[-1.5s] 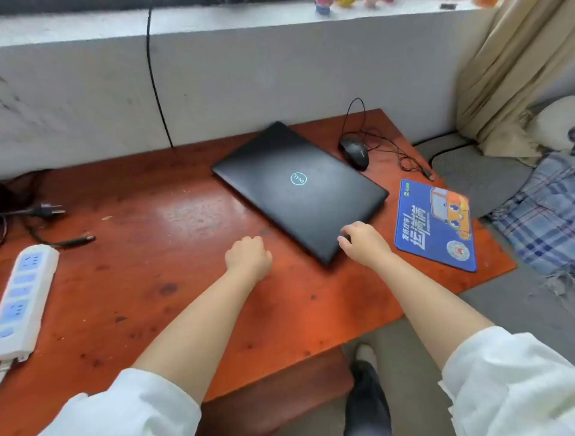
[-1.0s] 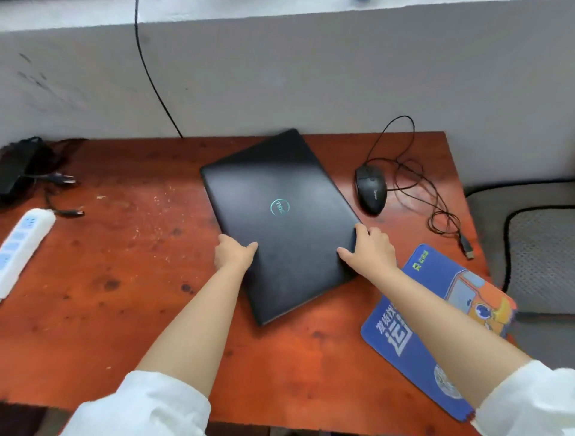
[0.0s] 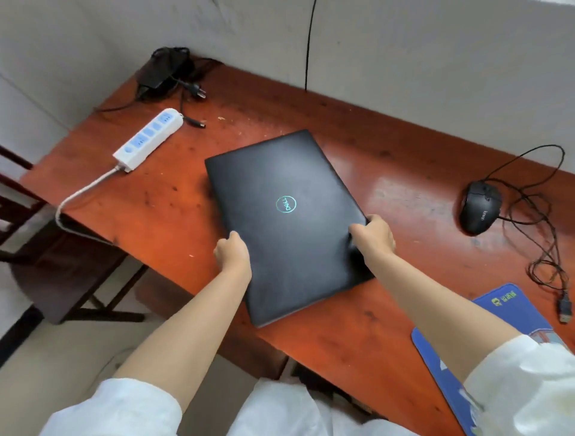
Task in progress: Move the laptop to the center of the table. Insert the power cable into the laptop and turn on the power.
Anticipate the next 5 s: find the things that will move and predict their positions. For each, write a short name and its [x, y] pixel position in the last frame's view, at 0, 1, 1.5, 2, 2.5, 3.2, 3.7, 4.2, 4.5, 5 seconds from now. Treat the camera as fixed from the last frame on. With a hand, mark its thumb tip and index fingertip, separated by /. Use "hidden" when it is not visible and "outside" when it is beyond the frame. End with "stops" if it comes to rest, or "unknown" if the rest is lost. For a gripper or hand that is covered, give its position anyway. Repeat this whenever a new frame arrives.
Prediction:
black Dell laptop: [287, 218] [277, 203] [279, 203] [270, 199] [275, 202] stops
left hand: [233, 237]/[234, 244] [267, 246]/[262, 243] [233, 247]/[215, 242] [202, 209]/[187, 196] [211, 202]/[191, 190] [209, 201]/[190, 190] [207, 233]/[208, 205] [147, 189]/[148, 170] [120, 134]/[124, 118] [139, 134]/[147, 118]
right hand: [353, 231]/[359, 220] [342, 185]/[343, 173] [321, 224]/[327, 210] [308, 261]/[343, 256] [295, 267]/[334, 272] [298, 261]/[337, 261] [244, 276]/[267, 257] [224, 231]/[239, 219] [186, 168]/[197, 165] [195, 125]/[204, 118]

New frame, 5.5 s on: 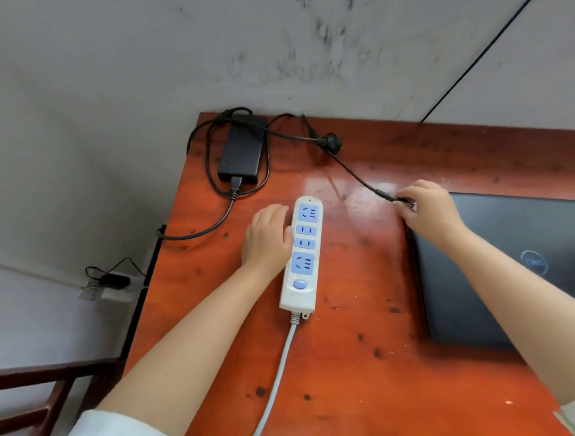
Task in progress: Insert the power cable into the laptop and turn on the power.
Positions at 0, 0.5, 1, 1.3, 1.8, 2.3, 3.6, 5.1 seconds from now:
black charger cable with barrel connector: [390, 197] [392, 199] [387, 195] [383, 198] [387, 213] [385, 208] stops
black three-pin power plug: [330, 143] [330, 143] [330, 143] [330, 143] [330, 143] [330, 143] [330, 143] [297, 196]
left hand: [285, 224]/[283, 203] [341, 190]/[348, 163] [348, 192]/[336, 185] [359, 198]/[347, 197] [378, 215]/[370, 209] [376, 203]/[372, 202] [366, 217]/[367, 213] [271, 207]/[280, 189]
right hand: [397, 204]/[398, 200] [403, 203]/[397, 202] [404, 198]/[395, 198] [431, 218]/[419, 216] [432, 217]/[429, 203] [420, 208]/[420, 190] [418, 213]/[423, 192] [349, 241]/[348, 219]

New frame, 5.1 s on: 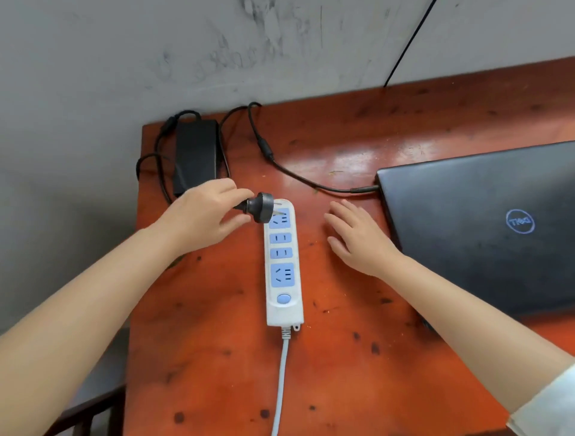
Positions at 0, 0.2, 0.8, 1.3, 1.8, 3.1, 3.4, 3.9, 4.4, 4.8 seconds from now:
black three-pin power plug: [260, 208] [248, 219] [261, 216] [275, 211] [280, 212] [278, 214] [284, 217] [278, 222] stops
left hand: [236, 224]/[241, 201] [233, 227]/[232, 209] [250, 207]/[250, 205] [263, 195]/[254, 202] [278, 196]/[265, 201] [258, 203]/[266, 196] [258, 211]/[265, 206] [245, 224]/[259, 207] [252, 224]/[257, 211] [262, 213]/[266, 206]
right hand: [328, 237]/[324, 212] [326, 241]/[320, 213] [333, 245]/[324, 215] [332, 244]/[325, 215] [332, 244]/[325, 215] [330, 244]/[324, 214] [330, 246]/[326, 215] [330, 245]/[326, 215] [330, 245]/[326, 215] [341, 240]/[335, 211]

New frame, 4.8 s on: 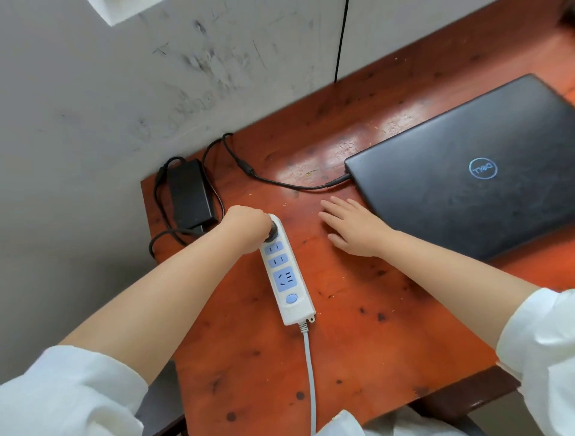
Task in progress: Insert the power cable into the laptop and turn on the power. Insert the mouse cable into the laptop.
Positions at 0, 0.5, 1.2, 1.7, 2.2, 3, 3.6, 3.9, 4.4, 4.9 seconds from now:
black mouse cable with USB plug: hidden outside outside outside outside outside [556, 100] [557, 96] [552, 99] [552, 100]
left hand: [252, 229]/[256, 223] [486, 179]/[469, 152] outside outside outside [562, 157]/[532, 148] [556, 144]/[521, 136] [550, 150]/[516, 143] [542, 152]/[507, 145] [541, 153]/[507, 145]
right hand: [327, 233]/[316, 210] [567, 155]/[558, 119] outside outside outside outside [563, 96]/[552, 99] [562, 93]/[558, 97] [558, 98]/[550, 99] [555, 97]/[552, 99]

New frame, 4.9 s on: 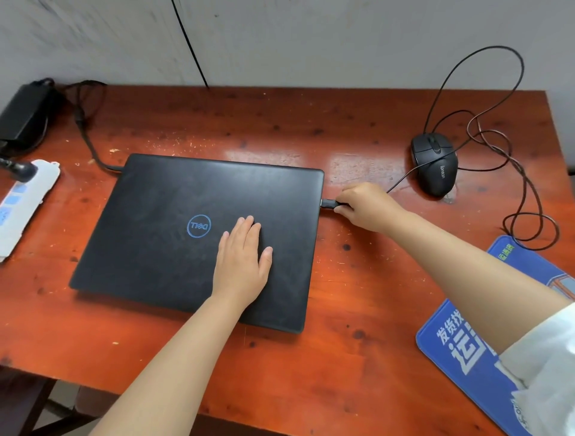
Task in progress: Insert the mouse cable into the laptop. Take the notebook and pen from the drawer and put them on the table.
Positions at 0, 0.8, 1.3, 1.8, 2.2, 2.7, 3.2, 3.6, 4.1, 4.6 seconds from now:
red-brown wooden drawer: hidden hidden hidden [186, 414] [186, 414] [182, 411] [177, 428] [183, 428] outside [181, 435]
left hand: [264, 244]/[254, 220] [125, 335]/[123, 308] [46, 387]/[40, 346] outside/[92, 416] outside/[112, 417] [142, 402]/[114, 384] [132, 407]/[101, 389] [131, 405]/[105, 387] [115, 432]/[96, 417] [120, 412]/[98, 392]
right hand: [334, 203]/[344, 205] [210, 283]/[219, 275] [98, 373]/[113, 330] outside outside [224, 413]/[269, 416] [218, 430]/[262, 429] outside/[274, 435] outside outside

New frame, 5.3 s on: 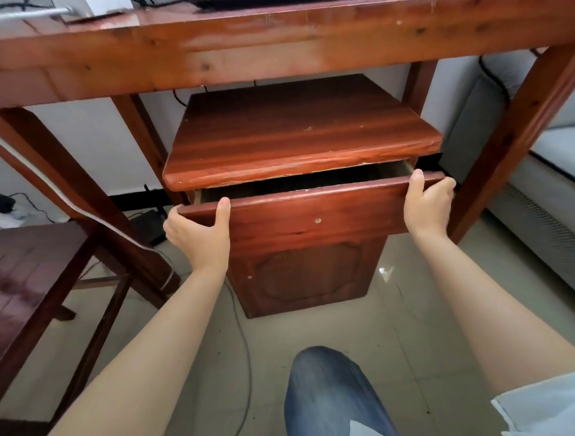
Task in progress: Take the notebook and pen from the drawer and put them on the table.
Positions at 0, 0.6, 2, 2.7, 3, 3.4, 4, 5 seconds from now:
red-brown wooden drawer: [314, 214] [314, 210] [311, 240] [311, 240] [311, 240] [311, 240] [311, 240] [318, 239]
gray ring-binder notebook: hidden hidden [314, 215] [317, 217] [318, 211] [327, 225] [323, 182] [258, 150]
black pen: hidden hidden [334, 250] [359, 221] [369, 199] [381, 192] [419, 161] [335, 284]
left hand: [221, 198]/[181, 204] [253, 209]/[237, 196] [270, 236]/[260, 243] [293, 246]/[256, 221] [295, 253]/[257, 206] [273, 249]/[261, 228] [285, 212]/[262, 203] [235, 189]/[230, 170]
right hand: [421, 169]/[431, 181] [348, 193]/[356, 176] [346, 247]/[330, 255] [364, 238]/[373, 235] [362, 217]/[377, 214] [369, 210]/[391, 209] [409, 166]/[420, 174] [343, 285]/[351, 285]

